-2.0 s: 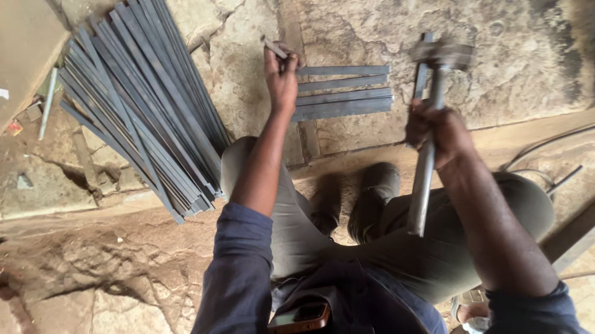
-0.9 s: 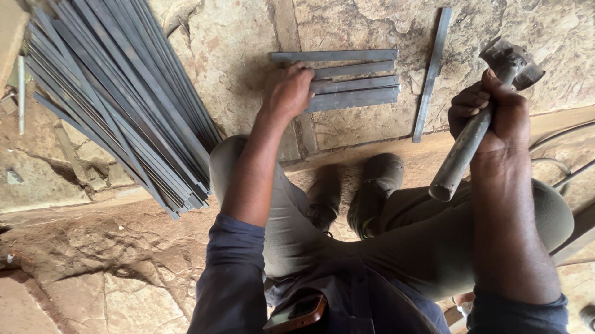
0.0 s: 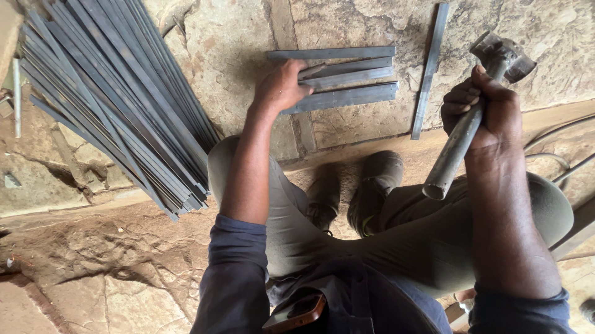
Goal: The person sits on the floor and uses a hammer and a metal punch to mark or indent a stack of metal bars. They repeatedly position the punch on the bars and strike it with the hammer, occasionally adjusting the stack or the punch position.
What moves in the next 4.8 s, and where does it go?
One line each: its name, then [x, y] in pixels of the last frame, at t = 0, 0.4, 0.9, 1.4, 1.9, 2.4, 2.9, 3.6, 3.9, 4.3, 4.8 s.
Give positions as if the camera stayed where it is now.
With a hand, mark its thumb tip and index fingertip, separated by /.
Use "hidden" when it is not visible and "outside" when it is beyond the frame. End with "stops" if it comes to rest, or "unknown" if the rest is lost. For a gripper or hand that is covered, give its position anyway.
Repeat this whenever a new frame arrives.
metal-handled hammer: [479, 109] [477, 107] [478, 107] [481, 105] [480, 104] [478, 104] [475, 100] [474, 97] stops
metal punch: [311, 71] [313, 74] [317, 63] [309, 44] [309, 48] [330, 62] [331, 62] [330, 66] [330, 68] [332, 68] [314, 49]
left hand: [311, 90]/[306, 70] [307, 88]/[307, 71] [313, 73]/[312, 61] [320, 53]/[310, 35] [318, 56]/[308, 34] [315, 71]/[318, 59] [312, 69]/[321, 59] [318, 78]/[318, 68] [320, 76]/[319, 60] [319, 74]/[321, 59] [323, 53]/[314, 38]
right hand: [479, 70]/[481, 79] [477, 68]/[478, 78] [476, 68]/[478, 73] [480, 66]/[481, 74] [480, 67]/[480, 73] [477, 66]/[479, 76] [474, 67]/[475, 73] [472, 68]/[473, 71] stops

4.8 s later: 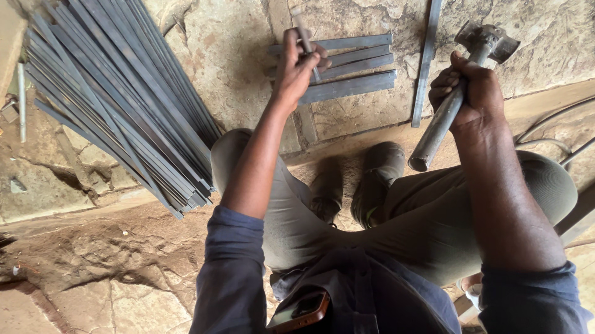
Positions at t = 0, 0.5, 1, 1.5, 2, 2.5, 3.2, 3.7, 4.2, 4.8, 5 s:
metal-handled hammer: [462, 88] [465, 87] [461, 84] [459, 86] [454, 88] [446, 80] [423, 119] [399, 91] [493, 33] [502, 64] [502, 64]
metal punch: [308, 48] [309, 49] [310, 48] [311, 48] [308, 47] [317, 46] [327, 54] [324, 51] [307, 66] [300, 69] [294, 72]
short flat metal bar: [336, 70] [336, 70] [336, 70] [336, 70] [336, 70] [336, 70] [336, 70] [336, 70] [333, 62] [331, 74] [326, 80]
left hand: [317, 52]/[308, 38] [320, 52]/[308, 39] [322, 53]/[311, 36] [323, 53]/[312, 38] [321, 52]/[310, 37] [330, 55]/[323, 44] [335, 56]/[334, 45] [330, 56]/[326, 53] [300, 70]/[299, 62] [296, 82]/[292, 70] [296, 89]/[285, 72]
right hand: [459, 57]/[459, 62] [461, 56]/[463, 61] [459, 55]/[460, 60] [457, 58]/[456, 60] [451, 60]/[451, 61] [428, 66]/[429, 67] [404, 97]/[398, 104] [377, 53]/[387, 76] [476, 42]/[484, 31] [362, 78]/[362, 45] [355, 80]/[355, 58]

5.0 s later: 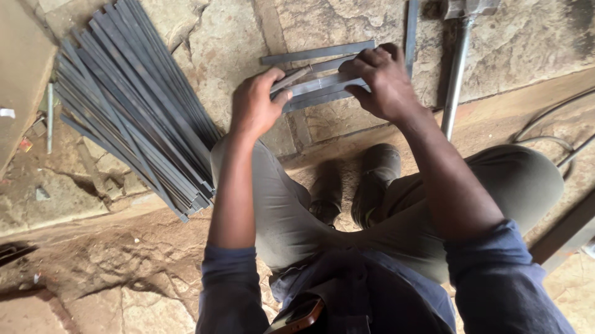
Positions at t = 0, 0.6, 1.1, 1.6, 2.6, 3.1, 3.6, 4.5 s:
metal punch: [291, 79] [268, 111] [271, 112] [301, 76] [299, 86] [264, 66] [271, 75] [283, 71]
short flat metal bar: [319, 84] [306, 91] [308, 90] [322, 75] [323, 62] stops
short flat metal bar: [327, 93] [327, 93] [327, 93] [327, 93] [327, 87] [315, 73] [328, 79] [325, 65]
left hand: [292, 95]/[282, 80] [267, 114]/[248, 80] [267, 108]/[248, 78] [297, 91]/[293, 72] [294, 94]/[292, 88] [272, 86]/[253, 63] [279, 93]/[259, 67] [287, 84]/[277, 71]
right hand: [349, 86]/[348, 65] [349, 86]/[351, 69] [349, 84]/[354, 65] [346, 72]/[348, 65] [364, 74]/[363, 66] [384, 45]/[389, 36] [398, 49]/[401, 37] [370, 70]/[363, 68]

